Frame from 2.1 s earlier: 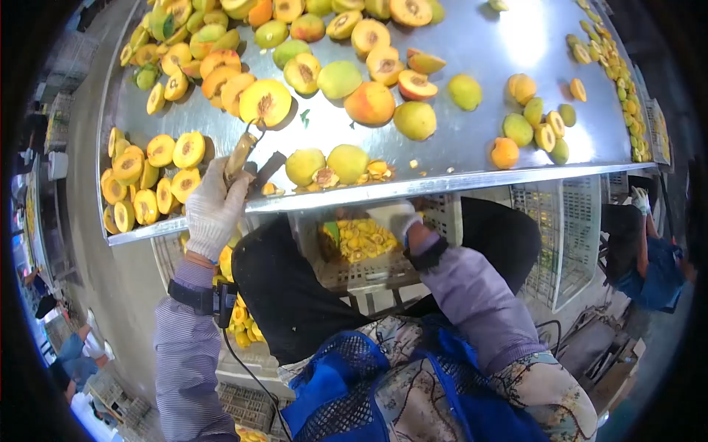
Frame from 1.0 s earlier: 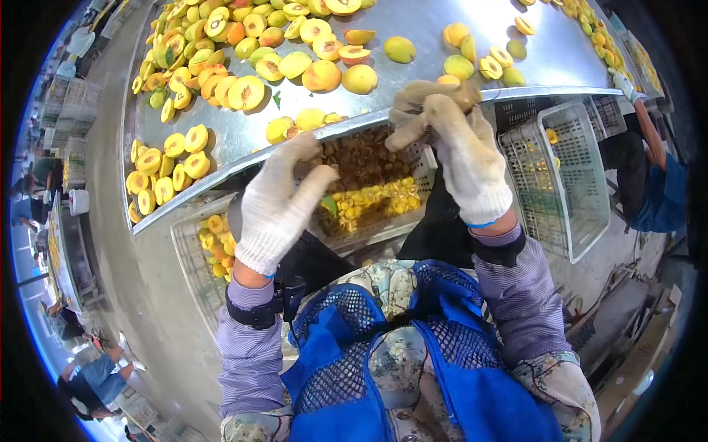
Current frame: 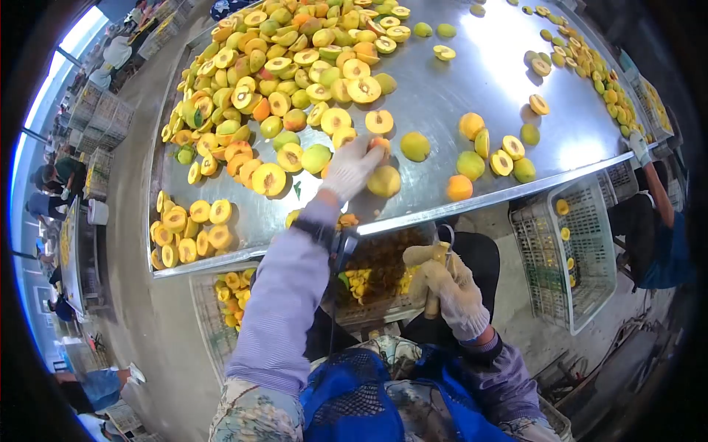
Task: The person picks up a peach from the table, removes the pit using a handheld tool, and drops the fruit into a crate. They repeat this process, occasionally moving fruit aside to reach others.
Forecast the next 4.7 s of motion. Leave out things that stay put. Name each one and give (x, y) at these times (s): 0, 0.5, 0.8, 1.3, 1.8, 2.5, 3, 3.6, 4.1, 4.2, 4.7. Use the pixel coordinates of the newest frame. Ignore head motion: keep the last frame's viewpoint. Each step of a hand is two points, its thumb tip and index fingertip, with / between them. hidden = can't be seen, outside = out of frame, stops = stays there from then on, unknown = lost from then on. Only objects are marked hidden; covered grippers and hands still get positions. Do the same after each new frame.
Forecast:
wooden-handled loop pitting tool: (439, 260) (407, 264) (377, 302) (357, 328) (357, 331) (356, 323) (358, 330) (362, 331) (360, 347) (360, 347) (381, 351)
red-skinned peach half: (378, 146) (368, 269) (329, 284) (336, 312) (341, 315) (315, 313) (335, 312) (350, 317) (358, 328) (364, 327) (377, 350)
left hand: (381, 150)/(376, 146) (372, 289)/(364, 243) (312, 284)/(328, 246) (300, 299)/(340, 277) (324, 288)/(360, 290) (331, 316)/(342, 285) (297, 291)/(344, 279) (314, 289)/(362, 288) (331, 317)/(359, 297) (350, 311)/(374, 304) (368, 344)/(382, 327)
right hand: (429, 267)/(415, 259) (390, 282)/(388, 256) (368, 329)/(371, 307) (357, 336)/(361, 319) (357, 350)/(360, 331) (352, 348)/(363, 331) (346, 354)/(358, 332) (357, 354)/(355, 347) (364, 362)/(359, 383) (370, 366)/(361, 382) (385, 358)/(366, 362)

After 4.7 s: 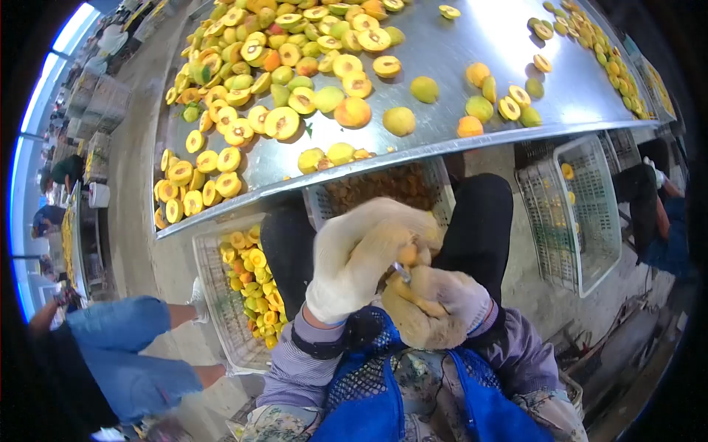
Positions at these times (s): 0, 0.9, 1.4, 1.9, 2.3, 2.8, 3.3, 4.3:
wooden-handled loop pitting tool: (404, 281) (395, 267) (380, 242) (394, 230) (377, 243) (369, 267) (392, 251) (410, 206)
red-skinned peach half: (410, 253) (388, 236) (361, 207) (350, 217) (350, 221) (362, 237) (342, 208) hidden
left hand: (404, 241)/(416, 223) (353, 179)/(407, 202) (321, 175)/(373, 170) (313, 189)/(359, 178) (317, 197)/(352, 179) (322, 195)/(373, 201) (299, 170)/(349, 166) (234, 239)/(229, 234)
right hand: (409, 287)/(387, 297) (408, 272)/(380, 292) (389, 275)/(384, 286) (387, 254)/(390, 244) (374, 263)/(380, 259) (366, 292)/(368, 300) (390, 297)/(386, 303) (395, 221)/(400, 209)

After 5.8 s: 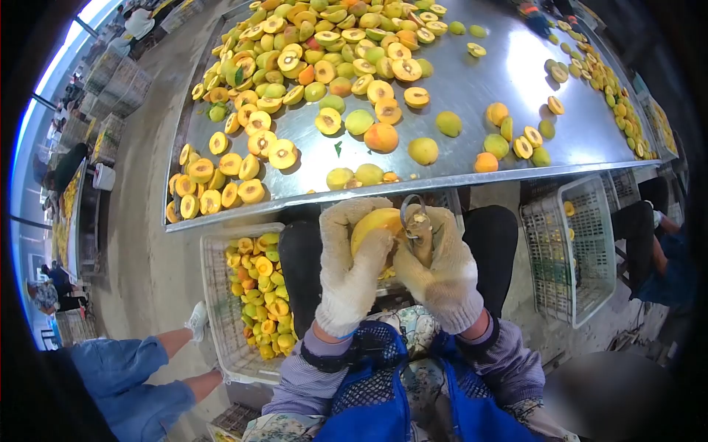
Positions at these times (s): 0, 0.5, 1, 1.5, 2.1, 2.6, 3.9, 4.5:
wooden-handled loop pitting tool: (417, 225) (408, 250) (386, 264) (402, 270) (419, 279) (427, 284) (423, 247) (411, 241)
large yellow peach half: (376, 230) (373, 232) (362, 241) (390, 234) (413, 241) (422, 248) hidden hidden
yellow-green peach half: (340, 179) (340, 179) (340, 179) (340, 179) (340, 179) (340, 179) (340, 179) (335, 154)
left hand: (383, 234)/(373, 211) (382, 227)/(371, 203) (331, 227)/(351, 203) (383, 224)/(386, 202) (417, 239)/(414, 211) (421, 249)/(430, 227) (273, 244)/(261, 233) (345, 159)/(333, 146)
right hand: (397, 246)/(415, 215) (392, 266)/(392, 252) (376, 282)/(390, 270) (392, 294)/(393, 290) (420, 296)/(415, 317) (439, 301)/(430, 322) (421, 268)/(416, 282) (404, 262)/(404, 261)

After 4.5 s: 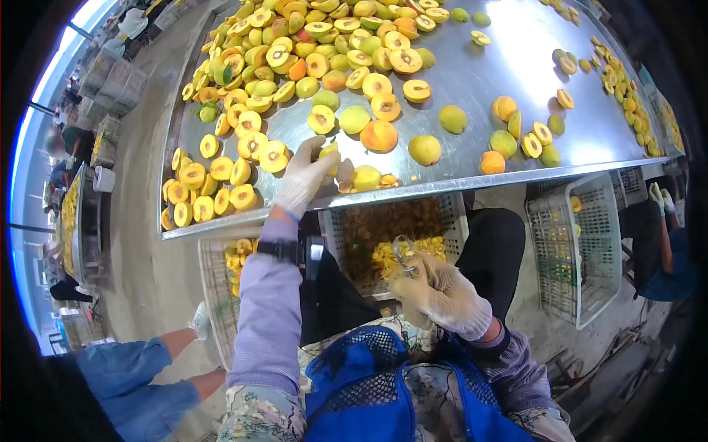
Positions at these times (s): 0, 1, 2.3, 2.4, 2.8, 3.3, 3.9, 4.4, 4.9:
wooden-handled loop pitting tool: (407, 263) (413, 284) (407, 284) (407, 286) (404, 282) (417, 303) (423, 299) (427, 320) (432, 315)
yellow-green peach half: (329, 156) (410, 249) (395, 258) (392, 256) (396, 265) (415, 258) (430, 272) (443, 301) (446, 297)
left hand: (339, 162)/(326, 147) (396, 242)/(409, 210) (370, 239)/(410, 224) (367, 240)/(399, 212) (368, 255)/(393, 227) (410, 263)/(423, 234) (430, 254)/(450, 250) (444, 298)/(464, 279) (433, 277)/(472, 276)
right hand: (399, 287)/(400, 283) (400, 316)/(399, 314) (398, 309)/(401, 299) (398, 309)/(401, 300) (393, 305)/(394, 296) (405, 325)/(398, 327) (419, 327)/(413, 346) (441, 333)/(408, 338) (444, 329)/(413, 338)

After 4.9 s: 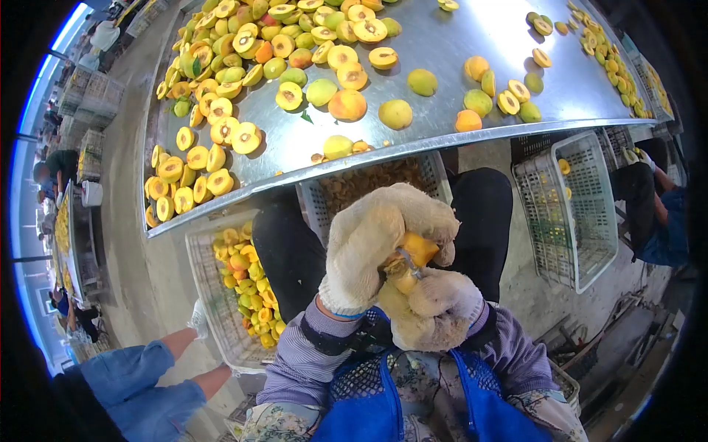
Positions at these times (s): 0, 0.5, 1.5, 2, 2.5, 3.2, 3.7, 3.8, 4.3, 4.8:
wooden-handled loop pitting tool: (406, 274) (407, 263) (393, 231) (389, 223) (393, 219) (402, 249) (417, 275) (416, 283) (417, 260) (405, 251)
yellow-green peach half: (416, 249) (374, 221) hidden hidden hidden hidden hidden hidden hidden hidden
yellow-green peach half: (337, 147) (337, 147) (337, 147) (324, 115) (384, 186) (405, 203) hidden hidden hidden hidden
left hand: (389, 219)/(441, 221) (340, 172)/(390, 181) (329, 164)/(324, 153) (336, 118)/(326, 115) (356, 149)/(401, 157) (378, 201)/(399, 171) (438, 238)/(435, 219) (442, 245)/(436, 220) (245, 211)/(235, 204) (394, 153)/(399, 146)
right hand: (420, 288)/(389, 301) (418, 290)/(389, 297) (385, 252)/(385, 252) (383, 241)/(385, 242) (386, 238)/(379, 223) (394, 271)/(401, 285) (410, 298)/(408, 310) (411, 282)/(401, 294) (427, 272)/(410, 283) (406, 269)/(392, 272)

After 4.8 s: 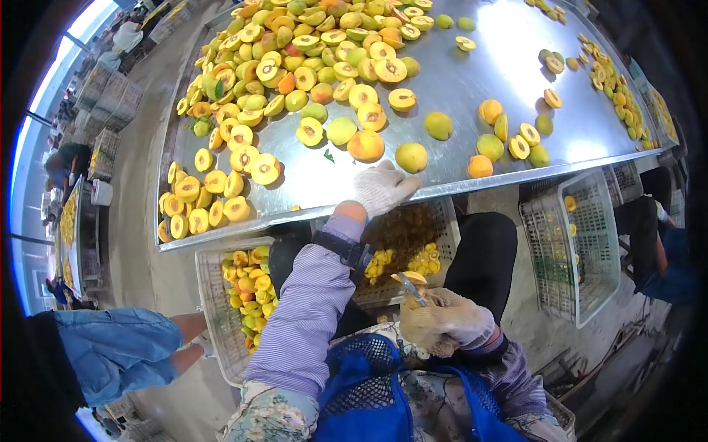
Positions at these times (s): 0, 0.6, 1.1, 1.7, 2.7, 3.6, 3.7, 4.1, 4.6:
wooden-handled loop pitting tool: (415, 294) (453, 260) (426, 250) (401, 228) hidden (374, 304) (362, 318) (339, 332) (336, 333)
left hand: (409, 197)/(414, 190) (265, 255)/(274, 251) (313, 339)/(317, 337) (295, 295)/(301, 297) (312, 265)/(319, 269) (235, 294)/(244, 274) (288, 325)/(287, 283) (315, 229)/(304, 201) (327, 234)/(310, 205)
right hand: (415, 311)/(401, 312) (443, 278)/(441, 294) (414, 268)/(418, 283) (397, 241)/(403, 251) (394, 250)/(393, 253) (362, 326)/(369, 320) (351, 340)/(362, 332) (329, 352)/(333, 332) (326, 356)/(330, 344)

